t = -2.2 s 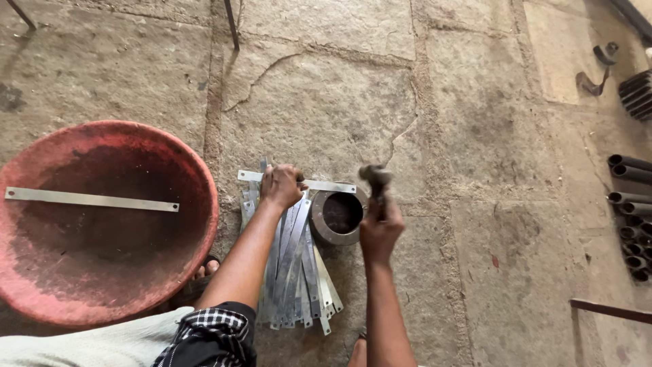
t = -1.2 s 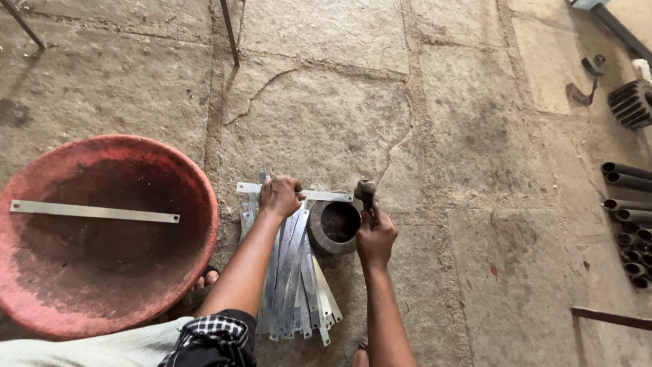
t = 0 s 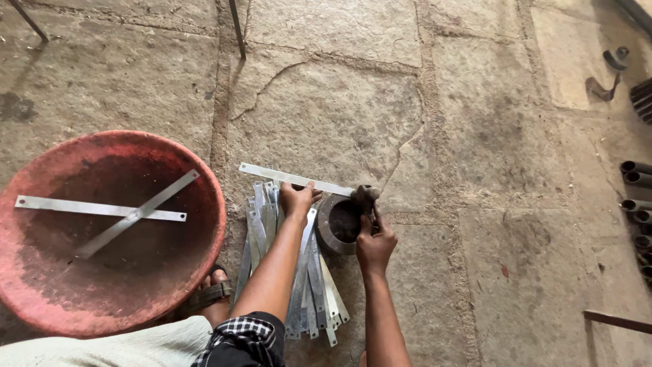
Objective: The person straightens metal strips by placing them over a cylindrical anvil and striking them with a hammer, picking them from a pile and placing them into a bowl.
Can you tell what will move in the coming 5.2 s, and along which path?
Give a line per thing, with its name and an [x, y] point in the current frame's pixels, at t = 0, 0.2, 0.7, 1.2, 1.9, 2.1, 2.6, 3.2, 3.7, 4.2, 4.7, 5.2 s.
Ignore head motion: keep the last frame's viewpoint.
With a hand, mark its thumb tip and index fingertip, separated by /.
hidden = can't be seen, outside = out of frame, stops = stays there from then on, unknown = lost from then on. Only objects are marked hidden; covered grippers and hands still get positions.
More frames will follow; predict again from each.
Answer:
ball-peen hammer: [367, 206] [365, 206] [366, 203] [365, 201] [375, 208] [372, 207] [373, 211] [378, 195] [371, 209] [388, 230] [386, 239] [391, 243]
flat metal strip with end holes: [300, 181] [300, 181] [300, 178] [299, 178] [296, 180] [300, 180] [305, 174] [300, 180] [302, 180] [281, 196] [278, 232] hidden
flat metal strip with end holes: [138, 214] [138, 214] [138, 214] [138, 214] [138, 214] [138, 214] [138, 214] [138, 214] [138, 214] [138, 214] [138, 214] [79, 340]
left hand: [313, 181]/[306, 181] [313, 182]/[305, 182] [313, 179]/[305, 181] [313, 178]/[307, 181] [311, 180]/[303, 183] [312, 181]/[302, 180] [313, 171]/[304, 168] [316, 177]/[303, 184] [317, 178]/[300, 180] [285, 211]/[274, 209] [293, 248]/[286, 243] [149, 235]/[146, 229]
right hand: [364, 216]/[371, 205] [365, 214]/[371, 203] [363, 209]/[365, 199] [364, 207]/[369, 195] [372, 220]/[380, 205] [371, 217]/[376, 206] [370, 220]/[374, 217] [374, 206]/[372, 196] [371, 217]/[369, 215] [385, 235]/[385, 233] [384, 244]/[386, 245] [387, 253]/[390, 246]

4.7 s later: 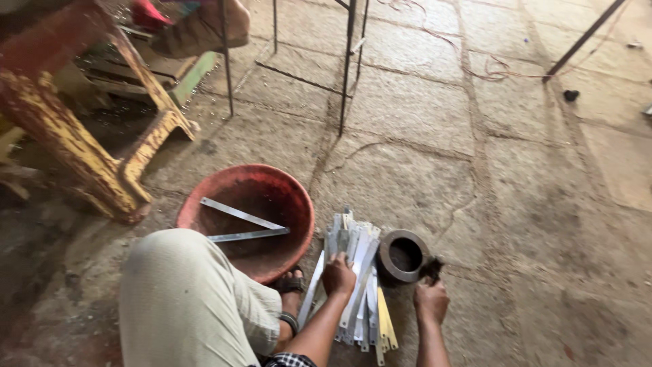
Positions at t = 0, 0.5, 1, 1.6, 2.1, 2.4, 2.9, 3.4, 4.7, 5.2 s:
ball-peen hammer: [431, 274] [434, 275] [436, 278] [435, 271] [431, 243] [425, 238] [424, 236] [423, 238] [431, 225] [421, 235]
flat metal strip with end holes: [242, 236] [239, 234] [301, 216] [369, 223] stops
left hand: [351, 263]/[347, 258] [257, 232]/[255, 229] [319, 199]/[318, 201] [390, 232]/[385, 228] [391, 231]/[383, 227] [392, 228]/[385, 225] [391, 230]/[384, 225] [391, 228]/[384, 224] [386, 230]/[381, 224] [385, 228]/[380, 224]
right hand: [428, 277]/[431, 282] [429, 282]/[433, 280] [431, 282]/[434, 279] [433, 273]/[434, 279] [425, 249]/[427, 248] [420, 244]/[424, 244] [420, 240]/[423, 241] [420, 242]/[423, 240] [426, 231]/[429, 231] [418, 242]/[421, 242]

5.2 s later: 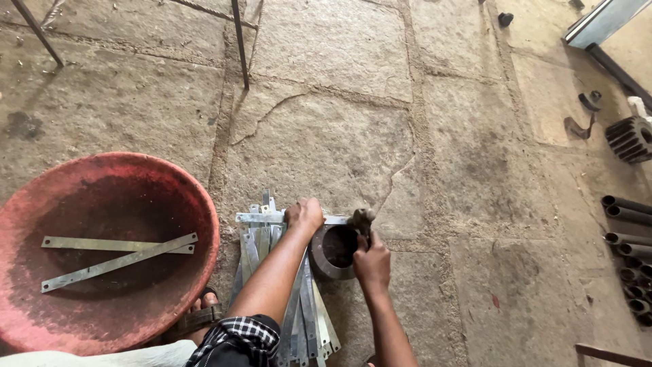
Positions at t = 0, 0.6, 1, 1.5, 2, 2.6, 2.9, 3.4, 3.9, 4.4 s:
ball-peen hammer: [364, 227] [382, 231] [382, 228] [368, 226] [370, 231] [374, 219] [374, 223] [394, 227] [374, 227] [366, 230]
flat metal strip with end holes: [293, 218] [290, 207] [291, 216] [293, 220] [294, 216] [294, 214] [292, 214] [316, 177] [301, 199] [308, 191]
left hand: [318, 215]/[312, 210] [323, 217]/[311, 210] [327, 214]/[311, 214] [328, 216]/[313, 215] [326, 205]/[311, 213] [319, 211]/[311, 208] [315, 209]/[310, 208] [314, 168]/[316, 166] [286, 192]/[282, 194] [313, 194]/[305, 192]
right hand: [361, 238]/[364, 235] [379, 235]/[382, 237] [381, 236]/[381, 235] [365, 233]/[366, 233] [369, 237]/[370, 237] [371, 228]/[368, 225] [371, 231]/[373, 225] [390, 235]/[389, 242] [372, 236]/[372, 234] [361, 239]/[364, 233]

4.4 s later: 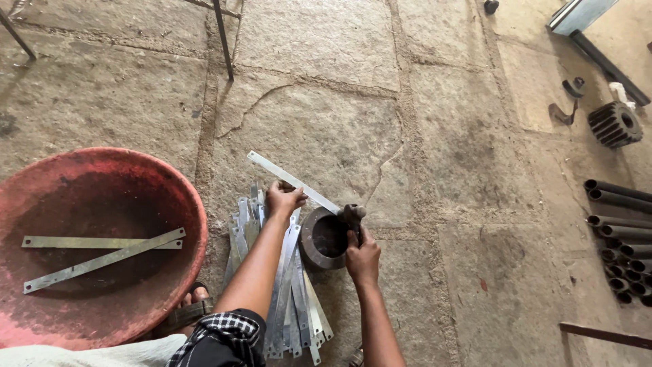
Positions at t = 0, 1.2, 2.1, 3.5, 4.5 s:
ball-peen hammer: [354, 222] [361, 218] [352, 224] [355, 221] [365, 241]
flat metal strip with end holes: [296, 185] [290, 190] [290, 189] [290, 188] [265, 184]
left hand: [302, 187]/[294, 185] [305, 192]/[294, 196] [303, 192]/[292, 189] [298, 188]/[289, 191] [273, 184]/[263, 186]
right hand: [350, 231]/[353, 225] [357, 228]/[357, 228] [347, 232]/[351, 226] [351, 232]/[352, 233] [361, 247]/[364, 247]

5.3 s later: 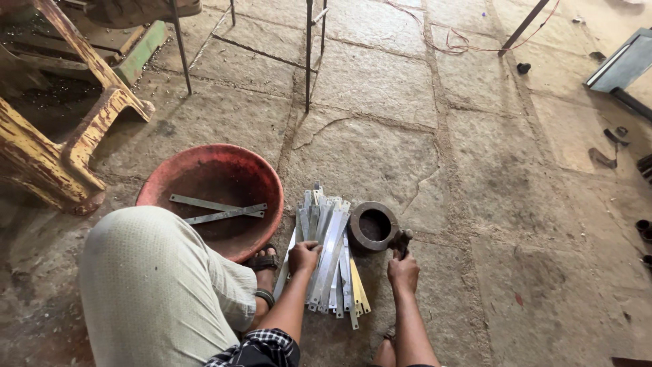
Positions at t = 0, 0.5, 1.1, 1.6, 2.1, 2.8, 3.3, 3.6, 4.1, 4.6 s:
ball-peen hammer: [402, 246] [401, 249] [402, 248] [401, 247] [401, 249] [397, 242] [387, 210] [385, 210] [397, 193] [405, 189]
flat metal strip with end holes: [305, 236] [295, 247] hidden hidden hidden hidden hidden hidden hidden hidden
flat metal strip with end holes: hidden hidden [213, 189] [216, 203] [254, 182] [331, 193] stops
left hand: [320, 246]/[315, 243] [297, 236]/[297, 235] [291, 219]/[293, 215] [236, 193]/[227, 181] [260, 174]/[260, 173] [359, 203]/[351, 203] stops
right hand: [396, 250]/[402, 251] [395, 251]/[400, 254] [396, 250]/[400, 254] [395, 250]/[401, 252] [396, 252]/[400, 253] [392, 246]/[398, 245] [383, 215]/[386, 217] [381, 215]/[386, 212] [392, 199]/[393, 196] [396, 195]/[398, 194]

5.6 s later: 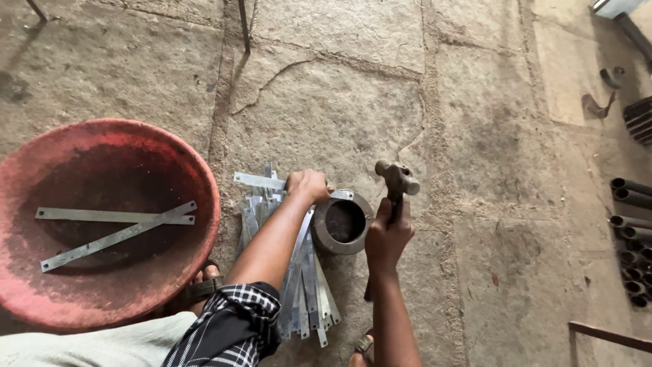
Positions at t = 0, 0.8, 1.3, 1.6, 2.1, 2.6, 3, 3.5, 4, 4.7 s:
ball-peen hammer: [396, 192] [379, 212] [377, 207] [369, 207] [402, 189] [388, 186] [384, 199] [375, 206] [381, 200] [378, 205]
right hand: [386, 207]/[389, 198] [372, 218]/[377, 217] [371, 215]/[374, 211] [364, 216]/[368, 214] [392, 203]/[390, 200] [383, 199]/[381, 196] [381, 207]/[383, 210] [370, 213]/[373, 210] [377, 209]/[375, 207] [375, 210]/[377, 213]

